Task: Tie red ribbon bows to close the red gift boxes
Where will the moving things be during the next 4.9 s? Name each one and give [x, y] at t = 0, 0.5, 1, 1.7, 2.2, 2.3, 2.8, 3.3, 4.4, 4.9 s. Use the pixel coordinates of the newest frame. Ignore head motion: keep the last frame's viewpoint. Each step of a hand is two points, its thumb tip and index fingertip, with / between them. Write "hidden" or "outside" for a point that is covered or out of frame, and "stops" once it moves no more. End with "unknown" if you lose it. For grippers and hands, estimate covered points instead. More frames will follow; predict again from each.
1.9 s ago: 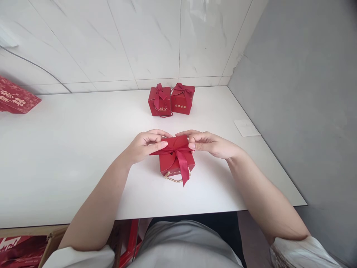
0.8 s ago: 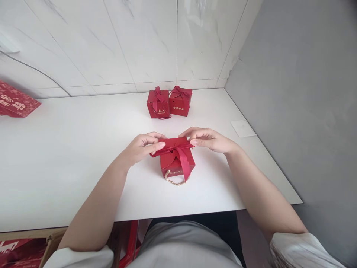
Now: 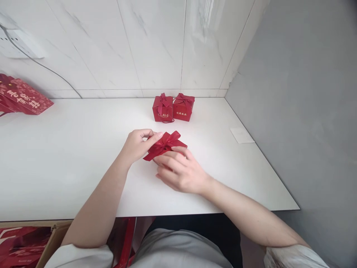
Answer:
left hand: [164, 134]/[153, 146] [167, 146]/[156, 150] [167, 147]/[149, 149] [172, 146]/[154, 147] [171, 145]/[153, 146] [171, 145]/[153, 146] [167, 138]/[159, 146] [166, 145]/[164, 145] [157, 143]/[158, 142] [164, 136]/[167, 138]
right hand: [164, 172]/[160, 173] [163, 172]/[149, 167] [165, 171]/[151, 171] [165, 156]/[163, 160] [161, 165]/[164, 169] [161, 169]/[163, 172] [192, 134]/[192, 156] [180, 153]/[182, 165] [185, 133]/[179, 134] [180, 138]/[178, 145]

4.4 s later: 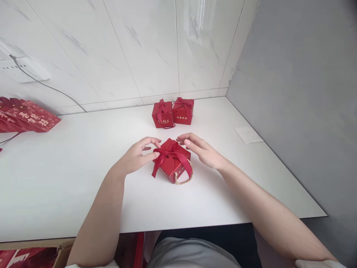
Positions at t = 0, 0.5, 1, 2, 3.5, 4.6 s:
red gift box with ribbon bow and gold rope handle: [174, 159] [167, 165] [169, 165] [180, 167] [180, 162] [178, 169]
left hand: [159, 151]/[160, 150] [165, 144]/[168, 146] [165, 145]/[170, 149] [171, 159]/[163, 168] [170, 151]/[157, 161] [174, 165]/[167, 166]
right hand: [186, 139]/[180, 140] [182, 146]/[180, 153] [180, 153]/[183, 162] [185, 153]/[189, 166] [187, 147]/[194, 158] [178, 181]/[177, 168]

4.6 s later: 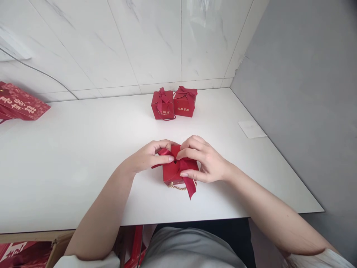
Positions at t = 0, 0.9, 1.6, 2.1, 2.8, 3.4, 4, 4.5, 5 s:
red gift box with ribbon bow and gold rope handle: [179, 164] [179, 165] [175, 158] [177, 148] [176, 150] [177, 151] [176, 151] [177, 153] [178, 154]
left hand: [175, 159]/[168, 160] [174, 159]/[169, 162] [167, 136]/[170, 143] [171, 137]/[163, 149] [176, 144]/[170, 147] [175, 141]/[165, 147] [171, 147]/[169, 147] [169, 150]/[170, 149] [171, 149]/[173, 145]
right hand: [180, 176]/[178, 163] [181, 172]/[179, 164] [156, 210]/[158, 197] [173, 160]/[165, 162] [182, 167]/[182, 174] [195, 136]/[199, 153] [189, 156]/[197, 162] [198, 151]/[213, 156] [198, 134]/[192, 136]

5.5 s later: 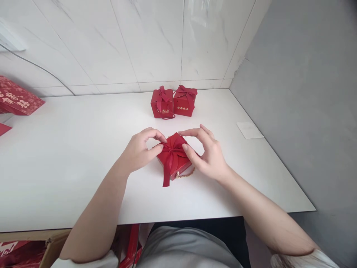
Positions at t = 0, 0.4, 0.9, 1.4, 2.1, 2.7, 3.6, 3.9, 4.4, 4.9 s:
red gift box with ribbon bow and gold rope handle: [176, 155] [174, 155] [178, 152] [183, 156] [182, 158] [183, 160] [182, 158] [183, 158] [183, 158] [188, 158]
left hand: [160, 145]/[165, 144] [165, 139]/[168, 133] [171, 137]/[172, 131] [173, 144]/[181, 137] [176, 143]/[181, 142] [172, 145]/[164, 158] [176, 144]/[162, 155] [175, 143]/[162, 155] [173, 144]/[164, 155] [173, 137]/[170, 155]
right hand: [186, 145]/[182, 139] [186, 145]/[179, 141] [190, 141]/[190, 134] [186, 139]/[179, 133] [188, 149]/[187, 147] [188, 146]/[191, 157] [193, 145]/[193, 156] [194, 144]/[192, 154] [195, 144]/[193, 154] [198, 137]/[187, 144]

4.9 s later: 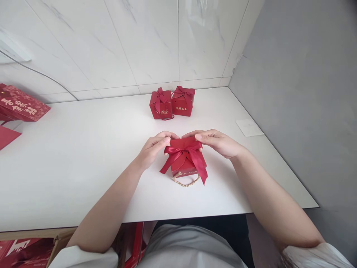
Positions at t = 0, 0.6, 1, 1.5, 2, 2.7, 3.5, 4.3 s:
red gift box with ribbon bow and gold rope handle: [186, 157] [182, 160] [184, 159] [179, 155] [178, 136] [179, 130] [175, 135] [182, 154]
left hand: [170, 138]/[168, 155] [180, 145]/[164, 153] [185, 154]/[169, 155] [168, 147]/[172, 131] [173, 151]/[160, 115] [173, 149]/[171, 155] [154, 129]/[157, 131] [170, 140]/[173, 132]
right hand: [194, 136]/[184, 144] [191, 131]/[180, 143] [189, 125]/[190, 146] [199, 175]/[188, 123] [192, 146]/[188, 113] [191, 143]/[192, 111] [185, 151]/[191, 111] [193, 139]/[185, 135]

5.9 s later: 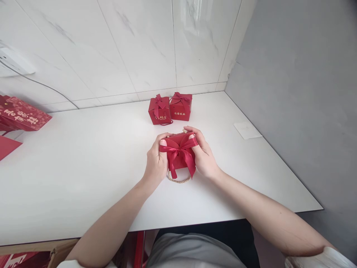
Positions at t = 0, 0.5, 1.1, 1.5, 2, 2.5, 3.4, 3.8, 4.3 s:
left hand: [165, 138]/[174, 136] [164, 138]/[173, 134] [166, 139]/[169, 130] [168, 139]/[170, 132] [161, 145]/[168, 129] [160, 146]/[173, 133] [159, 144]/[173, 136] [170, 147]/[177, 141] [157, 139]/[162, 143]
right hand: [190, 136]/[184, 129] [190, 135]/[184, 129] [190, 134]/[186, 126] [187, 137]/[185, 129] [188, 147]/[180, 143] [182, 157]/[168, 150] [178, 162]/[169, 160] [189, 145]/[183, 150] [186, 140]/[189, 143]

